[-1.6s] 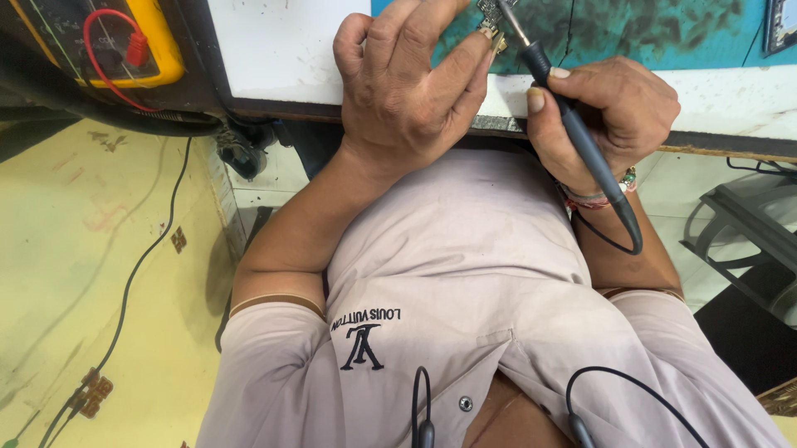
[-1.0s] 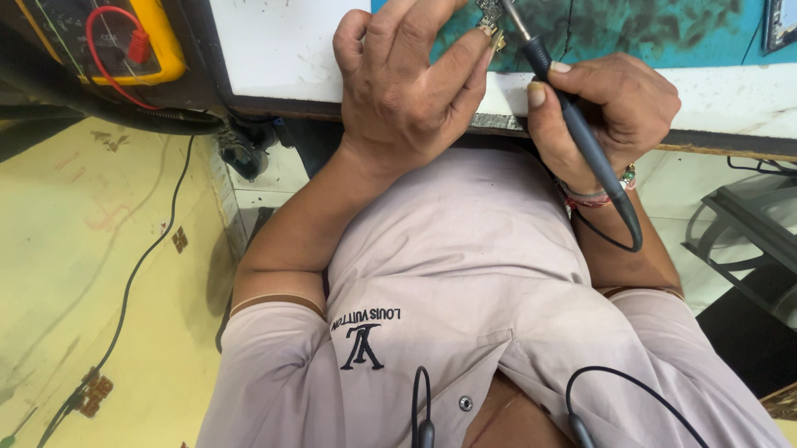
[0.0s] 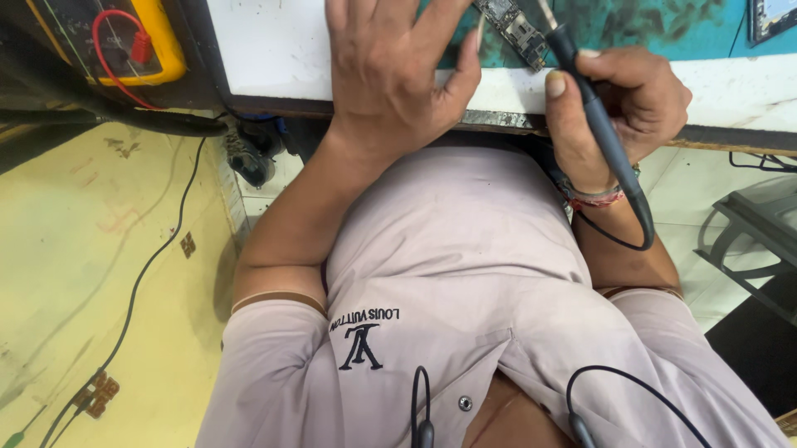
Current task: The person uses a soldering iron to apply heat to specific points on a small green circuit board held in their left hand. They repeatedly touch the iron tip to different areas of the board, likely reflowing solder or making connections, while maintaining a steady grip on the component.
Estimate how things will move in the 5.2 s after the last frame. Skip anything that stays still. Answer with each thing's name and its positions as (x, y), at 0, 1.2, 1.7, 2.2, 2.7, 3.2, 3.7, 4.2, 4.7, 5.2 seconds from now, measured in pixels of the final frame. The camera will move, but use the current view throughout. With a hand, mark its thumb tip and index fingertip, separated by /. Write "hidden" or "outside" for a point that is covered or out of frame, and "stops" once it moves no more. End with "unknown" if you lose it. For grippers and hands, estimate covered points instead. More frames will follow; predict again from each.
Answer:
soldering iron with dark grey handle: (595, 115) (579, 116) (576, 121) (575, 121) (579, 119) (583, 115) (580, 120) (578, 116) stops
left hand: (465, 35)/outside (472, 24)/outside (468, 25)/outside (470, 22)/outside (473, 20)/outside (472, 21)/outside stops
right hand: (562, 74)/(592, 62) (544, 72)/(569, 68) (542, 73)/(567, 71) (541, 74)/(562, 73) (547, 73)/(568, 72) (550, 73)/(571, 72) (545, 74)/(569, 72) (540, 75)/(564, 71) (544, 71)/(567, 69) (544, 69)/(565, 70)

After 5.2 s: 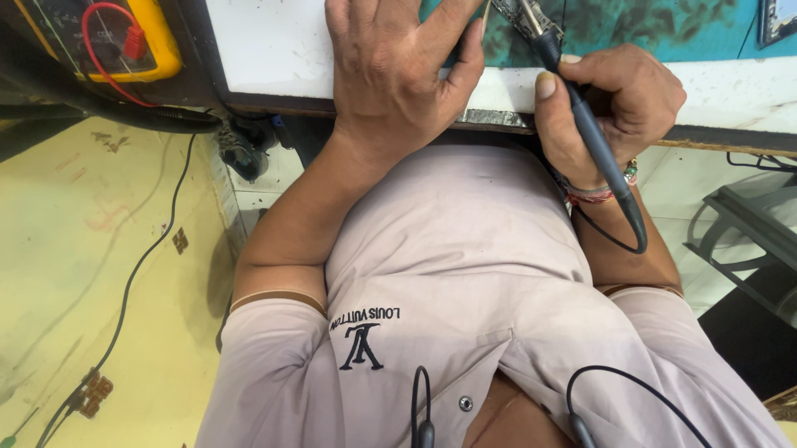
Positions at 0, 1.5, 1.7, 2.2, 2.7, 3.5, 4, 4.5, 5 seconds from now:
right hand: (549, 71)/(571, 72) (548, 74)/(571, 71) (549, 74)/(572, 72) (547, 75)/(572, 72) (545, 76)/(568, 73) (544, 79)/(569, 74) (548, 78)/(573, 75) (545, 81)/(569, 77) (550, 59)/(582, 18)

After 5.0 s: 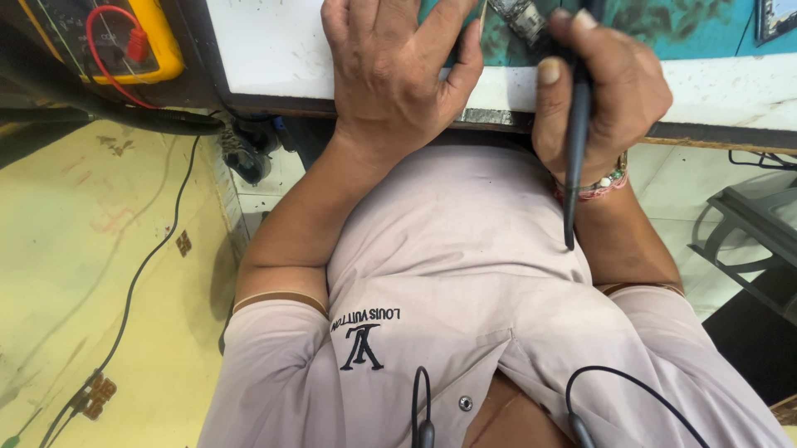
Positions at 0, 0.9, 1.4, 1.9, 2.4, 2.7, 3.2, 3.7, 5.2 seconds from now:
soldering iron with dark grey handle: (579, 106) (594, 110) (583, 122) (582, 119) (579, 116) (581, 119) (582, 119) (608, 120) (578, 118)
small narrow circuit board: (518, 16) (514, 27) (516, 31) (516, 30) (515, 30) (515, 29) (517, 29) (522, 28) (495, 9)
left hand: (470, 27)/outside (504, 80)/outside (494, 87)/outside (502, 85)/outside (506, 85)/outside (502, 86)/outside (502, 86)/outside (485, 84)/outside (469, 48)/(475, 2)
right hand: (547, 60)/(577, 20) (563, 80)/(588, 46) (551, 83)/(579, 74) (550, 75)/(575, 67) (549, 76)/(570, 67) (550, 78)/(570, 70) (551, 78)/(573, 73) (582, 89)/(614, 70) (544, 78)/(570, 74)

